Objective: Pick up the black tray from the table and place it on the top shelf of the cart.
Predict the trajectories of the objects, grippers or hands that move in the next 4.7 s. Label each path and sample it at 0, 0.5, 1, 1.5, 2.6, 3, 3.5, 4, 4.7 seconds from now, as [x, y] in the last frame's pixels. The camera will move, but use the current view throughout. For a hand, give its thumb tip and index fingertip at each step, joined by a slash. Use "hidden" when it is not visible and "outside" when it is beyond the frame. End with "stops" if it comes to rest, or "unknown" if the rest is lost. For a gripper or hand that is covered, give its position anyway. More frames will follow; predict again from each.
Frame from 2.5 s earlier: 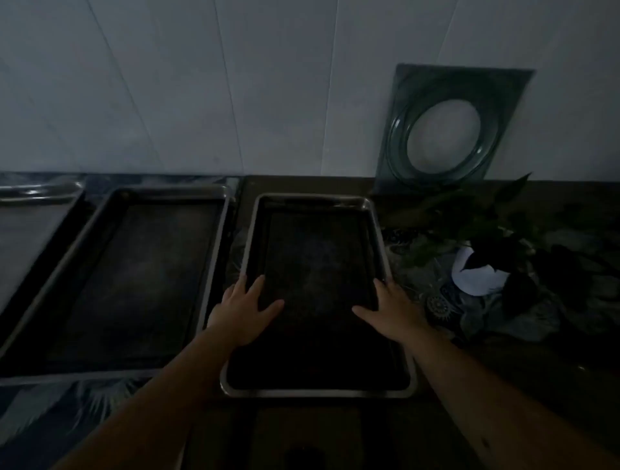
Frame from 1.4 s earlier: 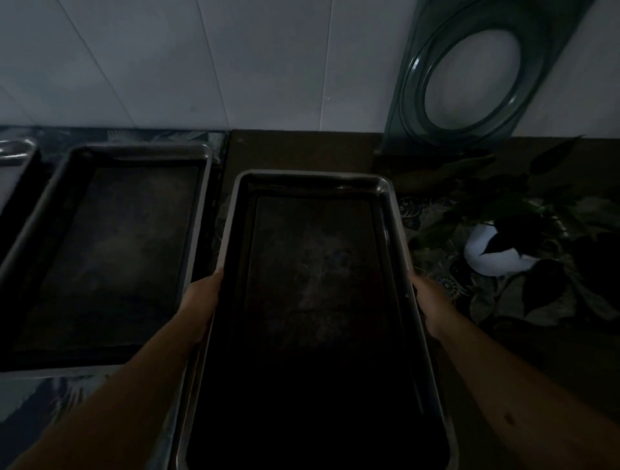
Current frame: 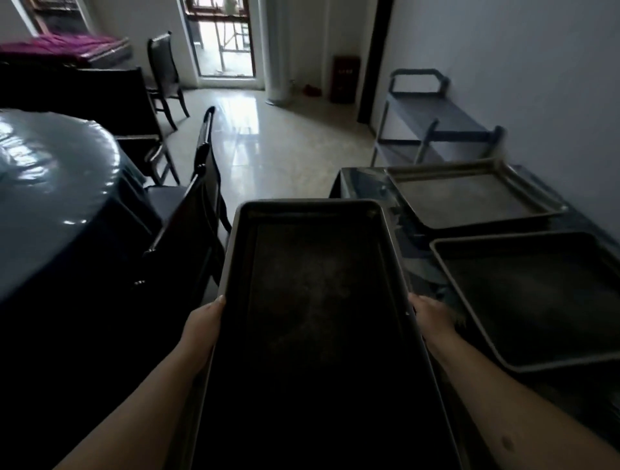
black metal tray: [316, 325] [286, 261] [286, 185] [275, 138] [292, 96] [320, 99] [343, 104] [388, 107] [406, 109]
left hand: [226, 295]/[238, 312] [210, 238]/[220, 253] [226, 167]/[234, 179] [230, 121]/[236, 128] [262, 79]/[263, 89] [305, 77]/[304, 84] [336, 81]/[334, 87] [375, 83]/[372, 90] [389, 86]/[388, 92]
right hand: [409, 295]/[404, 304] [364, 244]/[358, 256] [340, 169]/[336, 178] [320, 127]/[320, 137] [324, 87]/[321, 92] [345, 99]/[339, 104] [361, 107]/[354, 110] [415, 109]/[411, 113] [440, 107]/[435, 111]

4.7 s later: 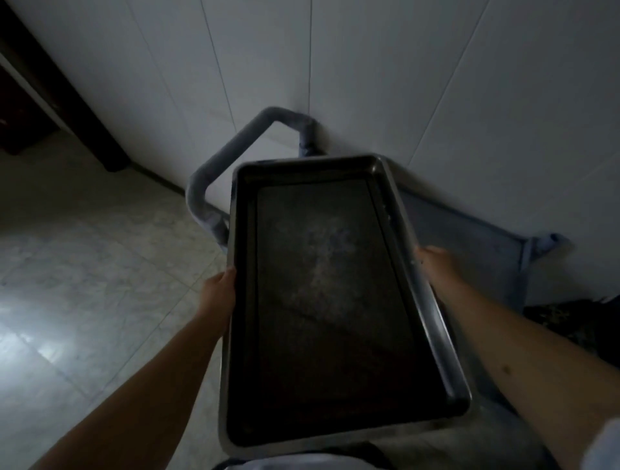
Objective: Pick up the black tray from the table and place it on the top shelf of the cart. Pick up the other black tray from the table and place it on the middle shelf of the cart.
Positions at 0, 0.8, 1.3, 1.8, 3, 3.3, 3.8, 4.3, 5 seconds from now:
black metal tray: [327, 283] [321, 280] [321, 278] [351, 267] [381, 245] [483, 278] stops
left hand: [237, 269]/[248, 284] [238, 295]/[244, 305] [242, 321]/[251, 326] [315, 342]/[319, 341] [381, 329]/[371, 336] [310, 366]/[309, 314] [273, 466]/[296, 373] outside unknown
right hand: [416, 252]/[412, 265] [430, 354]/[455, 354] [373, 426]/[362, 419] [471, 379]/[460, 382] [489, 303]/[506, 301] [366, 382]/[406, 357] outside unknown

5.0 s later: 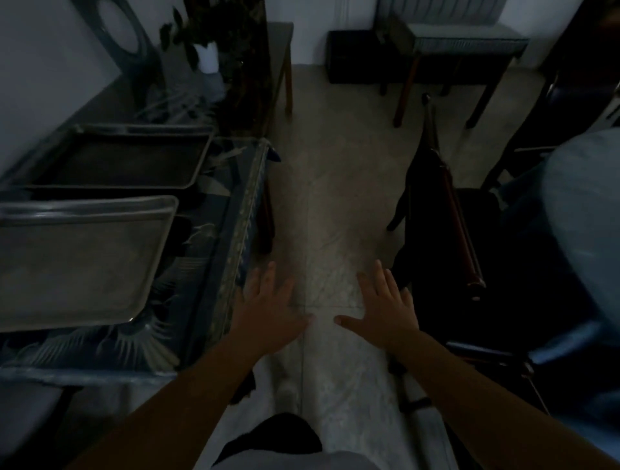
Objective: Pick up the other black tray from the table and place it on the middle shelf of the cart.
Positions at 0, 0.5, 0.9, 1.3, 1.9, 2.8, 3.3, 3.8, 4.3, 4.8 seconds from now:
black metal tray: [131, 158] [131, 158] [131, 158] [131, 158] [134, 166] [179, 187] [204, 195] [193, 182] [223, 231] [321, 290]
left hand: [316, 314]/[290, 268] [306, 191]/[291, 174] [305, 149]/[287, 139] [236, 141]/[207, 145] [202, 159]/[190, 174] [191, 168]/[172, 182] [174, 186]/[182, 196] [173, 155]/[188, 164] [270, 205]/[268, 197] [420, 242]/[404, 247]
right hand: [334, 315]/[361, 268] [326, 205]/[351, 186] [328, 155]/[340, 137] [257, 131]/[248, 118] [214, 148]/[205, 146] [205, 131]/[195, 128] [198, 121]/[203, 129] [187, 98]/[190, 103] [179, 148]/[186, 151] [241, 246]/[251, 243]

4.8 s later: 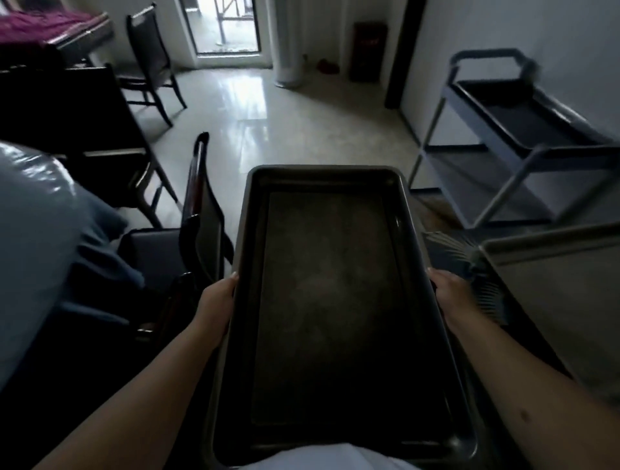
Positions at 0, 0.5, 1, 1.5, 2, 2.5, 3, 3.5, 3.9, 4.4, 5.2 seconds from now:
black metal tray: [332, 296] [314, 247] [309, 172] [308, 124] [332, 102] [352, 114] [361, 128] [403, 144] [427, 172] [440, 182] [449, 184]
left hand: [238, 274]/[251, 288] [237, 226]/[250, 237] [246, 155]/[254, 167] [260, 98]/[265, 109] [296, 71]/[298, 81] [337, 74]/[334, 82] [361, 86]/[358, 93] [398, 112]/[390, 118] [420, 141]/[412, 148] [432, 150]/[426, 156] [440, 150]/[434, 158]
right hand: [427, 270]/[419, 276] [382, 215]/[378, 222] [363, 142]/[358, 148] [358, 106]/[352, 112] [377, 92]/[372, 96] [387, 116]/[383, 121] [386, 136]/[377, 146] [435, 161]/[425, 161] [459, 190]/[449, 197] [470, 197]/[462, 201] [479, 200]/[473, 202]

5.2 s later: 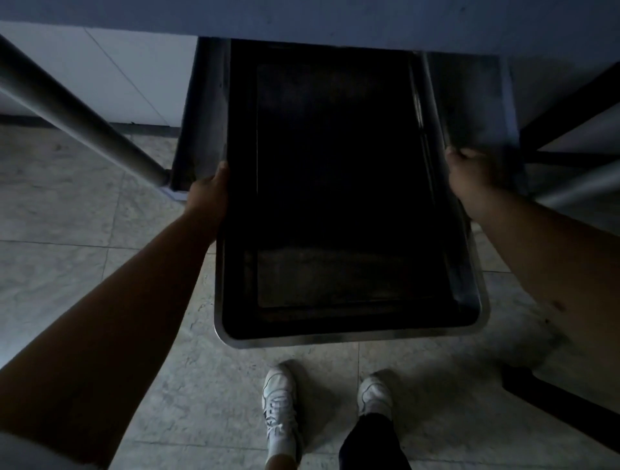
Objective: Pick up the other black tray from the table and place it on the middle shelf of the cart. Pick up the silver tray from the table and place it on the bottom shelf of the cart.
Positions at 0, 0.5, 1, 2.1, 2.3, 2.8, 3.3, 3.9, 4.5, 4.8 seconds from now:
black metal tray: [339, 179] [342, 169] [336, 178] [336, 138] [337, 125] [342, 119] [357, 131] stops
left hand: [232, 159]/[241, 183] [224, 256]/[238, 271] [270, 289]/[288, 296] [416, 232]/[416, 233] [339, 192]/[339, 194] [346, 180]/[348, 184] [379, 236]/[327, 166] unknown
right hand: [447, 148]/[439, 162] [410, 349]/[400, 352] [457, 295]/[448, 302] [484, 246]/[470, 246] [497, 214]/[490, 219] [503, 185]/[494, 190] [468, 269]/[506, 202] unknown

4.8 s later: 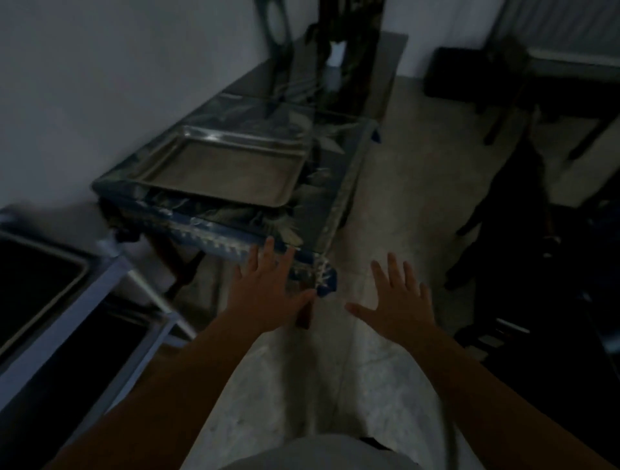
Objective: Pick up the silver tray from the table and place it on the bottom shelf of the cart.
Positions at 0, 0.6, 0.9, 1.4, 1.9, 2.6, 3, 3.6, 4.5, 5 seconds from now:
silver metal tray: [225, 169] [225, 169] [225, 169] [225, 169] [231, 173] [262, 181] [268, 186] [273, 211] [362, 309] [410, 362]
left hand: [315, 288]/[290, 242] [403, 237]/[378, 205] [403, 197]/[382, 177] [356, 151]/[331, 149] [305, 182]/[278, 191] [324, 200]/[322, 208] [321, 196]/[306, 202] [250, 202]/[256, 215] [457, 336]/[450, 329] [565, 398]/[549, 367]
right hand: [347, 304]/[377, 257] [424, 248]/[447, 221] [422, 208]/[443, 190] [383, 164]/[390, 151] [315, 167]/[298, 157] [338, 177]/[339, 173] [335, 170]/[335, 169] [285, 142]/[288, 149] [314, 238]/[322, 237] [345, 328]/[345, 323]

